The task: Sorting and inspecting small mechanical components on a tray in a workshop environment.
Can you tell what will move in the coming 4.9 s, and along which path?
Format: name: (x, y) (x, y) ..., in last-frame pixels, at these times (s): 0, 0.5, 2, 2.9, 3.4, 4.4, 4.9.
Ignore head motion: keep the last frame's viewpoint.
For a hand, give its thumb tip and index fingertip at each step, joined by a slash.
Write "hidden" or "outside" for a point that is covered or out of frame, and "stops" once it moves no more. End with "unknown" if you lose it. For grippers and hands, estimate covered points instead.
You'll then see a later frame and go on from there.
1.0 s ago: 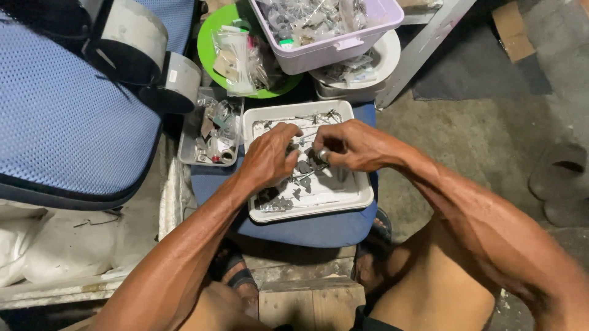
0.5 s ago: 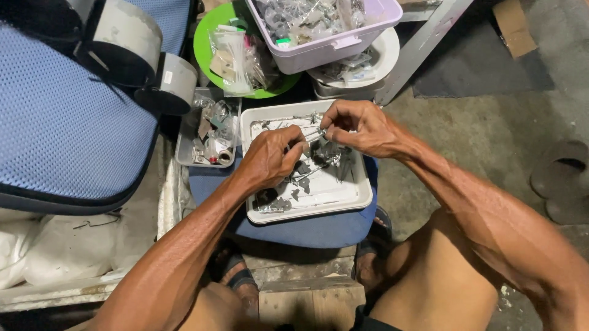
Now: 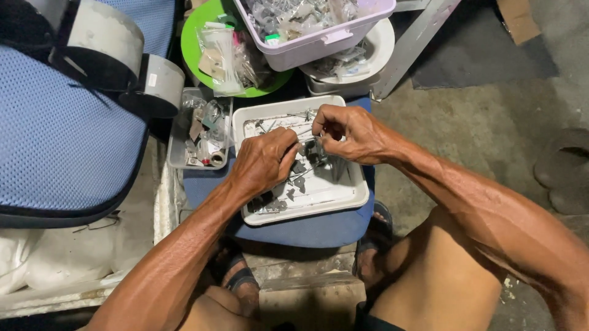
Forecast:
small dark metal component with wire pins: (315, 151) (316, 155) (307, 157) (313, 155) (316, 138) hidden hidden
thin metal pin: hidden hidden hidden hidden hidden (293, 135) (282, 151)
left hand: (297, 148)/(291, 149) (314, 143)/(309, 132) (291, 148)/(287, 146) (299, 139)/(302, 137) (275, 148)/(278, 148) (289, 125)/(288, 141) (281, 148)/(281, 145)
right hand: (322, 140)/(317, 132) (316, 130)/(311, 128) (312, 149)/(303, 144) (308, 147)/(307, 135) (322, 127)/(319, 123) (293, 133)/(295, 134) (341, 165)/(345, 164)

